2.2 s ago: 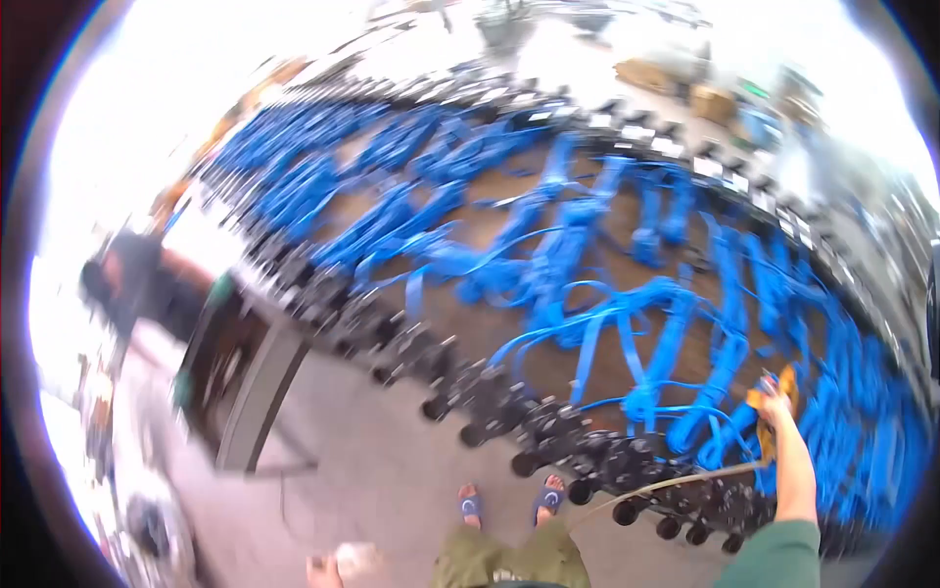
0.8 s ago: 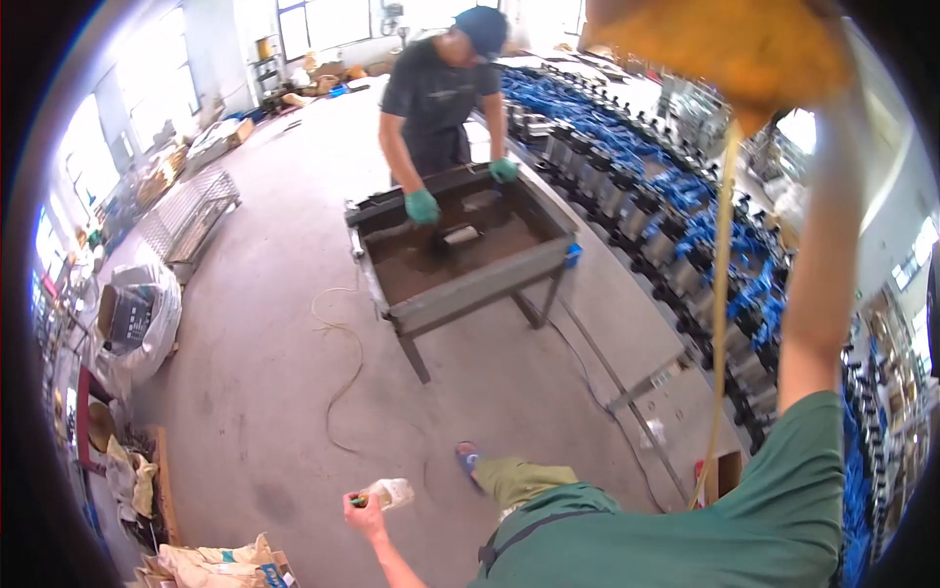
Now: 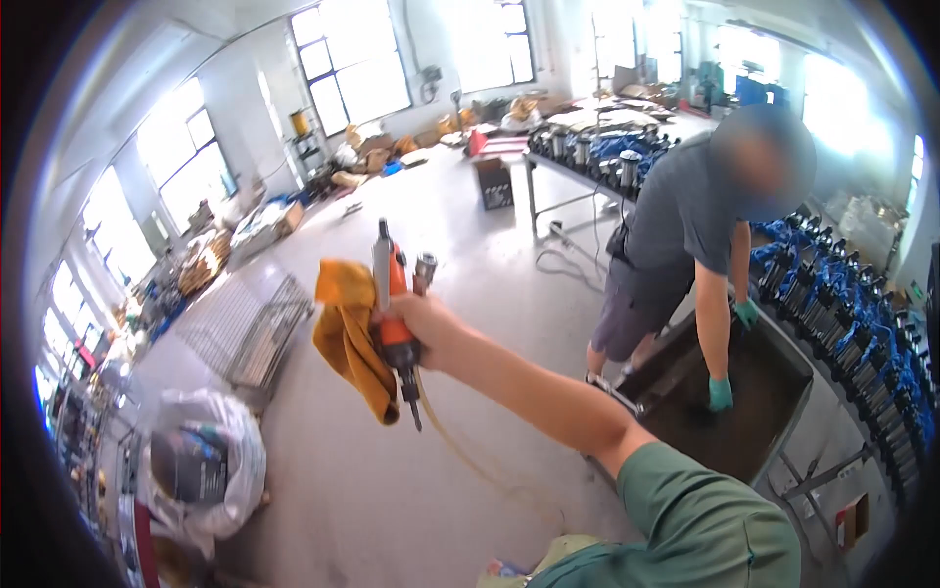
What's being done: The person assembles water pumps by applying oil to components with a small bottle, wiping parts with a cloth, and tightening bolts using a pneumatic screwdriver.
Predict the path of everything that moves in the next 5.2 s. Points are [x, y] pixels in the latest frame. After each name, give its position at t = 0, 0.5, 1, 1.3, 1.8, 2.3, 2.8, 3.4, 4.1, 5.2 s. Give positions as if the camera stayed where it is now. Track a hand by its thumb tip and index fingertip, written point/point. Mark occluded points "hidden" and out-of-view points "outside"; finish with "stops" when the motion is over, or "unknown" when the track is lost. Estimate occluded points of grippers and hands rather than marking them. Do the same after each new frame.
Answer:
orange pneumatic screwdriver: [395, 316] [381, 202] [466, 164] [501, 149] hidden hidden hidden [571, 145] [646, 186] [648, 180]
orange-yellow cloth: [350, 335] [353, 217] [469, 166] [516, 148] [523, 170] [456, 160] [446, 130] [562, 158] [616, 145] [611, 171]
small plastic oil bottle: hidden hidden hidden hidden [551, 116] [603, 137] [625, 168] [617, 153] stops
tan air hose with metal coupler: [467, 459] [394, 266] [440, 176] [465, 196] [490, 155] [470, 149] [487, 144] [565, 143] [613, 196] [600, 160]
left hand: outside [298, 377]/[290, 380] [390, 212]/[386, 214] [474, 152]/[473, 153] [548, 103]/[551, 102] [609, 127]/[612, 127] [627, 158]/[629, 157] [557, 134]/[576, 138] [617, 131]/[620, 133] [648, 181]/[643, 182]
right hand: [372, 312]/[369, 311] [371, 195]/[368, 195] [474, 156]/[469, 152] [508, 142]/[513, 141] [517, 153]/[528, 154] [486, 152]/[492, 159] [487, 136]/[489, 144] [561, 139]/[568, 146] [645, 182]/[644, 185] [599, 157]/[604, 162]

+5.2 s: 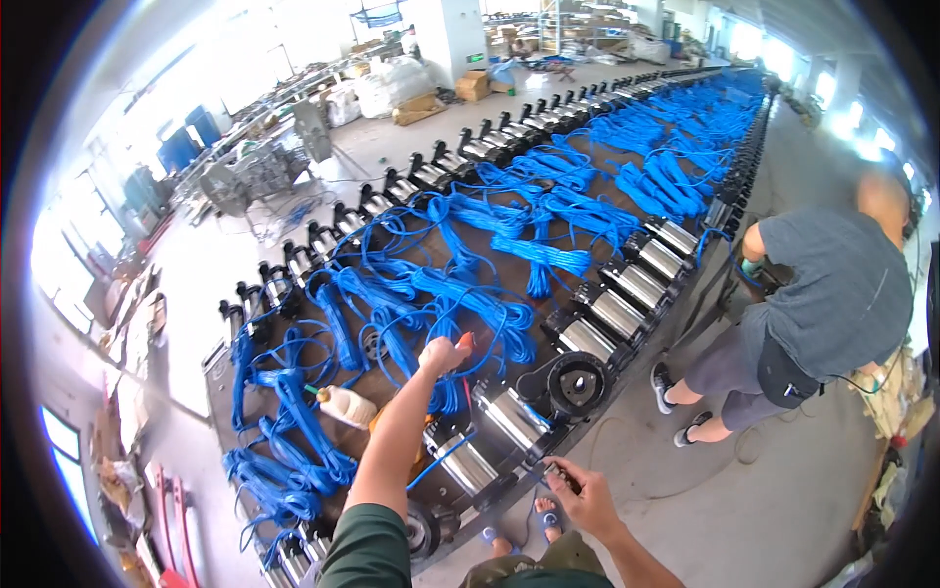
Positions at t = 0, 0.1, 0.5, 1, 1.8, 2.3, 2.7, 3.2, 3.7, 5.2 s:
orange pneumatic screwdriver: [460, 348] [445, 352] [422, 501] outside [427, 532] [466, 512] [387, 497] [391, 493] [424, 546] [391, 518]
tan air hose with metal coupler: [560, 476] [566, 488] [554, 490] [515, 572] [536, 407] [558, 473] [406, 397] [413, 361] [558, 481] [458, 329]
left hand: [470, 350]/[452, 364] [450, 356]/[434, 376] [453, 537]/[436, 528] outside [429, 562]/[407, 537] outside [439, 561]/[389, 540] [449, 548]/[399, 524] [443, 547]/[395, 524] [436, 560]/[397, 542]
right hand: [549, 480]/[548, 464] [553, 487]/[548, 469] [533, 504]/[527, 484] [510, 587]/[498, 573] [396, 560]/[390, 522] [438, 508]/[429, 478] [368, 509]/[353, 487] [370, 508]/[359, 490] [397, 551]/[380, 537] [380, 535]/[365, 525]

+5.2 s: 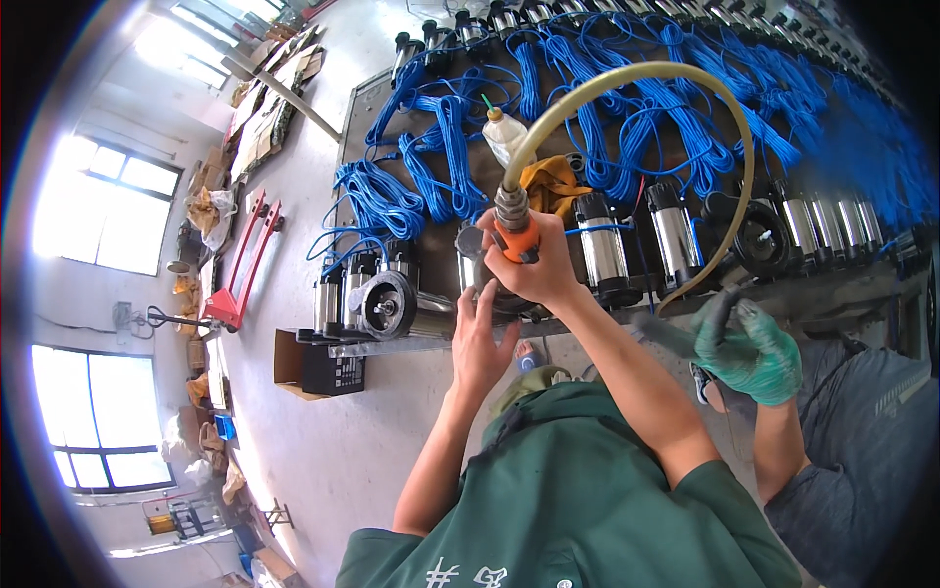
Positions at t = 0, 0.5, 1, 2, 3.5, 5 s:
orange pneumatic screwdriver: [515, 235] [521, 249] [536, 256] [357, 350] [359, 359] [368, 398]
tan air hose with metal coupler: [708, 81] [709, 113] [770, 170] [288, 356] [306, 428] [443, 526]
left hand: [515, 325]/[493, 280] [480, 345]/[454, 311] [340, 306]/[335, 300] [383, 285]/[387, 288] [380, 284]/[387, 286] [391, 315]/[401, 293]
right hand: [489, 249]/[482, 229] [491, 258]/[487, 236] [502, 252]/[499, 223] [360, 342]/[358, 326] [360, 339]/[360, 327] [359, 368]/[360, 361]

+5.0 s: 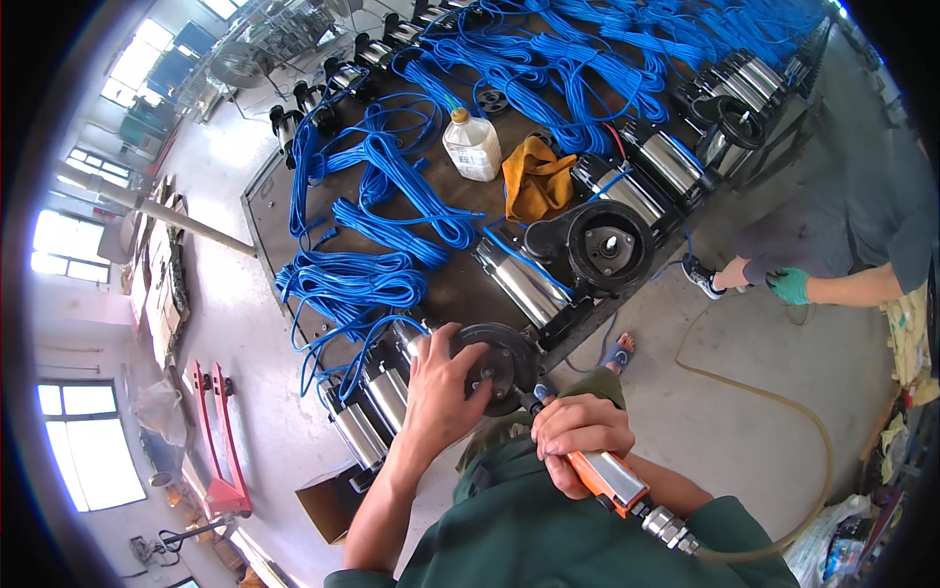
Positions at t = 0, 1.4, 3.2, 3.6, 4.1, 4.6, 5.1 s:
orange pneumatic screwdriver: [599, 470] [593, 508] [575, 532] [581, 537] [579, 534] [582, 528] [592, 528]
tan air hose with metal coupler: [825, 448] [812, 516] [785, 536] [803, 527] [805, 533] [828, 522] [834, 521]
left hand: [485, 384]/[481, 351] [476, 394]/[471, 355] [481, 377]/[490, 343] [466, 386]/[472, 354] [473, 379]/[486, 343] [475, 374]/[483, 341] [469, 385]/[471, 356]
right hand: [546, 454]/[554, 442] [540, 489]/[551, 478] [536, 515]/[530, 509] [540, 518]/[537, 511] [542, 519]/[538, 510] [541, 514]/[535, 505] [550, 513]/[546, 504]

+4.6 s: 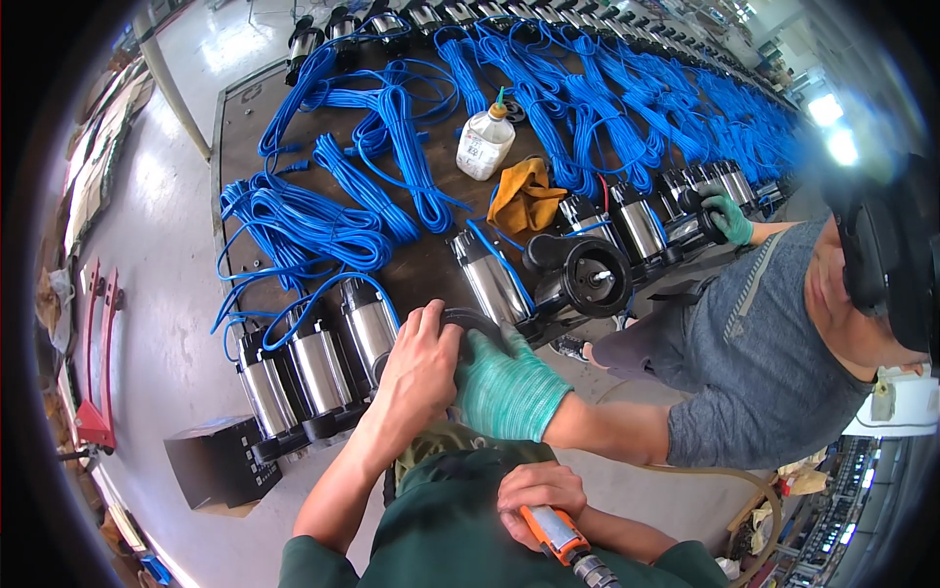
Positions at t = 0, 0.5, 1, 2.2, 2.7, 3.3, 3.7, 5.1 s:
orange pneumatic screwdriver: [549, 526] [557, 527] [538, 512] [535, 504] [535, 507] [550, 508] [551, 499] [730, 277]
tan air hose with metal coupler: [775, 507] [777, 509] [702, 495] [695, 493] [698, 488] [757, 500] [760, 481] [836, 243]
left hand: [436, 360]/[454, 329] [426, 370]/[436, 340] [413, 378]/[414, 344] [414, 372]/[412, 362] [440, 378]/[432, 341] [461, 376]/[449, 333] [463, 372]/[449, 331] [579, 305]/[560, 275]
right hand: [501, 512]/[505, 501] [511, 512]/[515, 502] [503, 518]/[508, 505] [499, 511]/[506, 496] [496, 510]/[503, 493] [509, 491]/[515, 485] [509, 495]/[513, 477] [703, 279]/[699, 255]

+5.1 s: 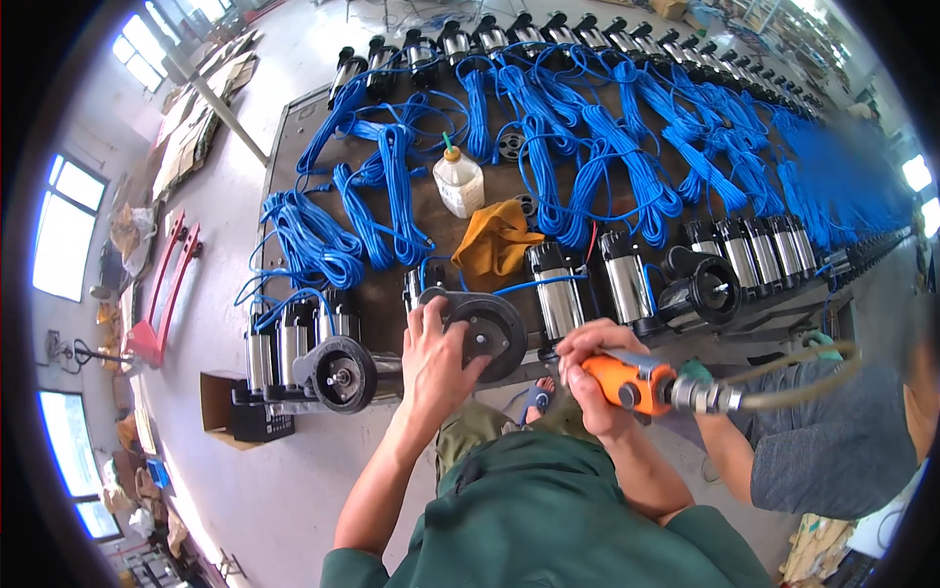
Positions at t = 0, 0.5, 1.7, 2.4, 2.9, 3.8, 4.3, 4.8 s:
orange pneumatic screwdriver: [624, 379] [524, 277] [492, 278] [494, 266] [506, 263] [566, 307] [561, 310] [548, 325]
tan air hose with metal coupler: [844, 360] [707, 145] [692, 135] [656, 90] [681, 106] [750, 178] stops
left hand: [481, 360]/[465, 327] [442, 330]/[438, 307] [488, 321]/[481, 306] [479, 330]/[476, 313] [481, 335]/[478, 321] [482, 333]/[483, 322] stops
right hand: [573, 372]/[577, 340] [476, 289]/[476, 266] [451, 283]/[452, 261] [456, 283]/[450, 266] [467, 281]/[456, 256] [515, 316]/[512, 287] [516, 320]/[510, 290] [504, 333]/[495, 303]

